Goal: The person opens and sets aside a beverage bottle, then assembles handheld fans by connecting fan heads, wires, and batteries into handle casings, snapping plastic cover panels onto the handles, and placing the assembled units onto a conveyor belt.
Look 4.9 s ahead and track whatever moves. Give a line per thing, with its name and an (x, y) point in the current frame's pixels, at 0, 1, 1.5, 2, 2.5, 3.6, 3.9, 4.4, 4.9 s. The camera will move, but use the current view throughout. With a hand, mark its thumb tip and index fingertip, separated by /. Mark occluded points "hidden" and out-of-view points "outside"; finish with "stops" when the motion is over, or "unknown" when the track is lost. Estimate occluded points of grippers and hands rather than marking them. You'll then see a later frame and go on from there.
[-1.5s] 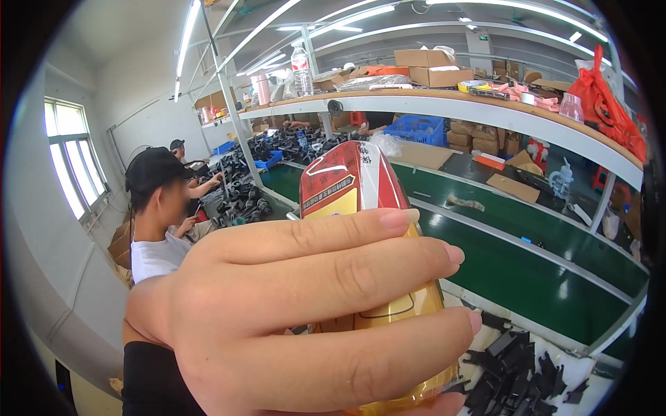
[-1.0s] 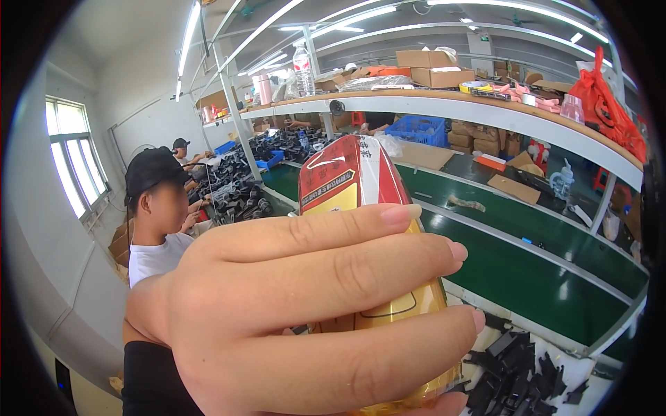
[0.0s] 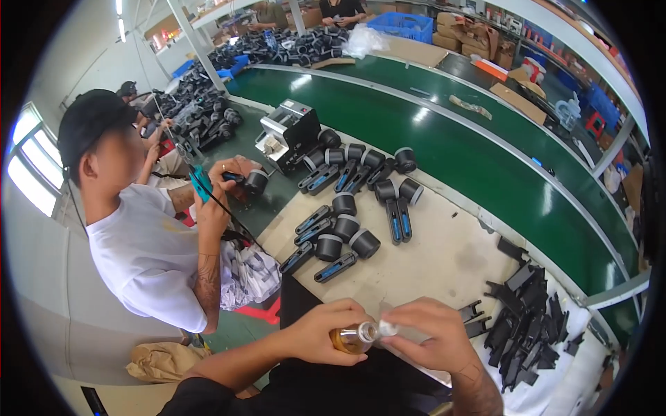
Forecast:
beverage bottle with red and yellow label: (349, 339) (313, 324) (316, 344) (352, 341) (377, 277) hidden hidden hidden hidden
white bottle cap: (387, 329) (342, 317) (358, 357) (388, 342) (397, 259) hidden hidden hidden hidden
left hand: (362, 358)/(373, 329) (324, 343)/(351, 315) (314, 363)/(358, 360) (347, 363)/(372, 345) (386, 300)/(388, 241) (308, 273)/(296, 256) (308, 266)/(301, 255) stops
right hand: (395, 334)/(400, 311) (351, 331)/(331, 307) (351, 354)/(370, 335) (383, 343)/(400, 341) (360, 316)/(390, 274) (425, 160)/(433, 108) (345, 286)/(337, 257) (317, 264)/(317, 256) (366, 268)/(359, 235)

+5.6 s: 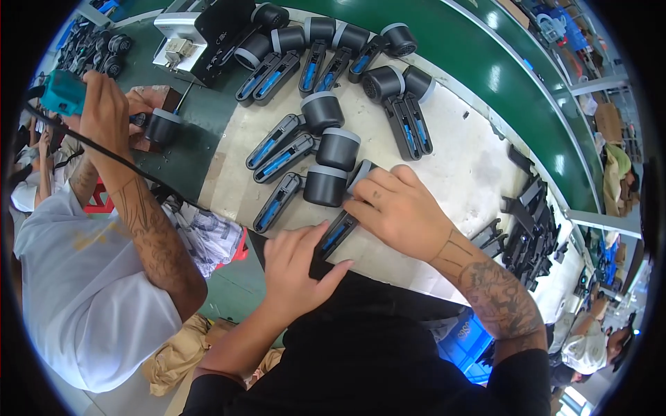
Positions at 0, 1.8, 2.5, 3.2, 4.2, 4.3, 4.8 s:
black handheld fan with blue battery: (347, 214) (211, 131) stops
black handheld fan with blue battery: (299, 188) (299, 188) (299, 188) (288, 197) (264, 179) stops
pair of black handheld fans: (305, 136) (305, 136) (298, 142) (244, 158) (243, 143) stops
pair of black handheld fans: (403, 105) (403, 105) (403, 105) (403, 105) (393, 140) (378, 154) (382, 150)
left hand: (342, 259)/(324, 231) (220, 151)/(192, 132) (300, 155)/(281, 125) (248, 175)/(223, 148) (382, 203)/(362, 174) (384, 203)/(360, 166) (374, 196)/(356, 154)
right hand: (367, 223)/(355, 205) (393, 226)/(407, 232) (394, 225)/(407, 231) (312, 219)/(314, 178) (386, 189)/(412, 152) (374, 224)/(394, 172) (414, 166)/(391, 131)

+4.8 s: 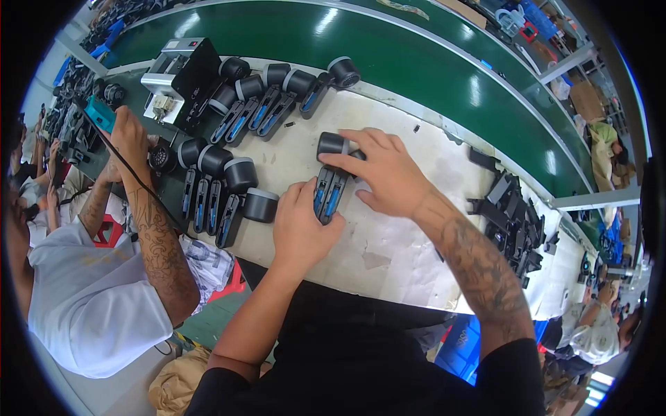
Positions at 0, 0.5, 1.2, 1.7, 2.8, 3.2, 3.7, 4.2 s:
pair of black handheld fans: (335, 174) (338, 192) (290, 166) (333, 181) (365, 181) stops
black handheld fan with blue battery: (329, 80) (329, 80) (329, 80) (329, 80) (340, 84) (350, 69) (335, 60) (412, 158)
left hand: (334, 215)/(315, 180) (342, 209)/(328, 186) (252, 190)/(313, 172) (327, 201)/(309, 174) (335, 107)/(312, 86) (336, 65)/(341, 76) (297, 63)/(338, 72) (376, 150)/(402, 148)
right hand: (366, 184)/(337, 156) (356, 201)/(347, 186) (398, 217)/(403, 217) (392, 218)/(395, 219) (390, 218)/(395, 218) (388, 219)/(394, 218) (390, 219)/(395, 219) (429, 199)/(440, 170)

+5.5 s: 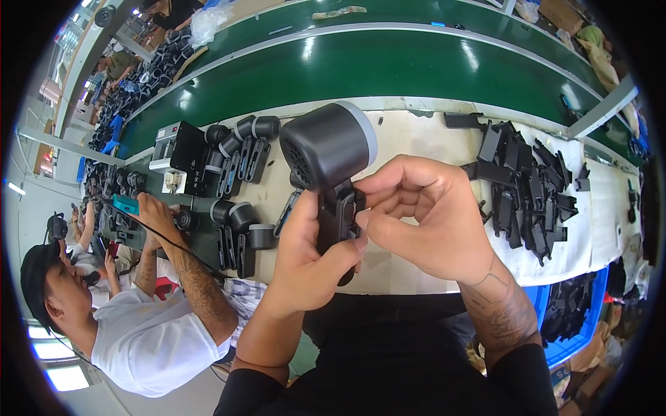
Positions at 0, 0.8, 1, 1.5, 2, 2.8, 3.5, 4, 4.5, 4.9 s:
black handheld fan with blue battery: (335, 187) (324, 195) (315, 197) (320, 201) (319, 206) (336, 223) (231, 264) (220, 281) (221, 278) (224, 277)
left hand: (356, 242)/(344, 169) (309, 212)/(329, 173) (304, 217)/(330, 173) (307, 226)/(323, 177) (302, 233)/(316, 185) (337, 253)/(342, 200) (236, 297)/(246, 225) (236, 324)/(233, 256) (240, 316)/(234, 249) (244, 311)/(235, 243)
right hand: (365, 219)/(363, 196) (353, 232)/(350, 208) (355, 231)/(350, 210) (359, 235)/(362, 224) (357, 240)/(363, 232) (368, 251)/(388, 238) (296, 272)/(343, 291) (292, 290)/(348, 310) (292, 284)/(340, 311) (298, 278)/(315, 294)

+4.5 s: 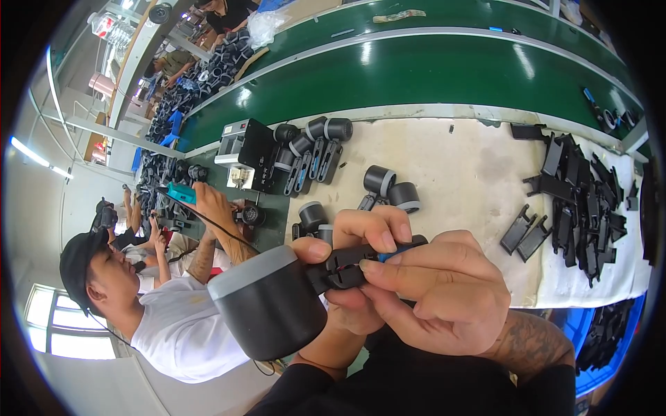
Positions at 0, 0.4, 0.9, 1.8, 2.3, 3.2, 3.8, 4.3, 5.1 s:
black handheld fan with blue battery: (315, 277) (317, 275) (322, 274) (319, 246) (315, 227) (324, 268) (327, 271) (328, 276) (341, 207)
left hand: (320, 314)/(321, 248) (325, 310)/(323, 242) (336, 307)/(333, 240) (327, 280)/(352, 217) (314, 257)/(346, 210) (337, 303)/(313, 225) (349, 297)/(319, 228) (359, 289)/(332, 226) (347, 208)/(357, 190)
right hand: (374, 286)/(419, 314) (379, 280)/(399, 296) (379, 281)/(407, 279) (388, 275)/(425, 248) (383, 265)/(406, 239) (370, 272)/(407, 284) (370, 271)/(389, 257) (374, 264)/(413, 250) (371, 265)/(399, 262)

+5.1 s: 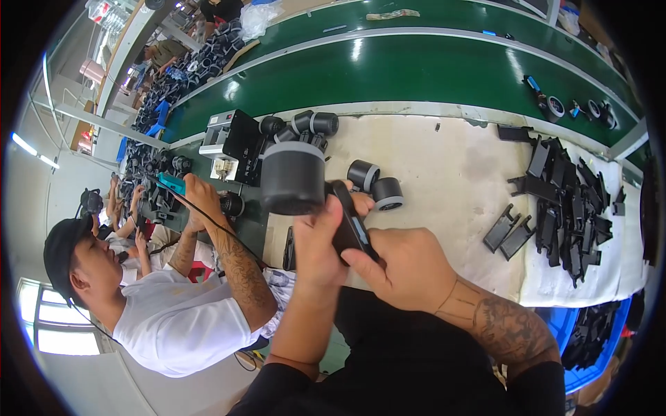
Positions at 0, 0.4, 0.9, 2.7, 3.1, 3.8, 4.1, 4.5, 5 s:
black handheld fan with blue battery: (323, 199) (259, 188) (289, 205) (298, 203) hidden hidden hidden hidden hidden
black fan head wired to open handle: (544, 100) (544, 100) (544, 100) (533, 79) (564, 100) (474, 198) (449, 208) (489, 237) (455, 211)
left hand: (329, 199)/(339, 183) (269, 198)/(259, 189) (291, 218)/(283, 207) (322, 147)/(307, 141) (431, 132)/(445, 136) (426, 205)/(440, 224) (436, 223)/(438, 222) (455, 247)/(457, 245) (408, 215)/(426, 220)
right hand: (351, 258)/(380, 256) (423, 231)/(439, 234) (428, 233)/(441, 236) (518, 100)/(527, 78) (534, 174)/(526, 118) (474, 225)/(472, 153) (471, 223)/(467, 150) (479, 235)/(457, 181) (476, 177)/(476, 153)

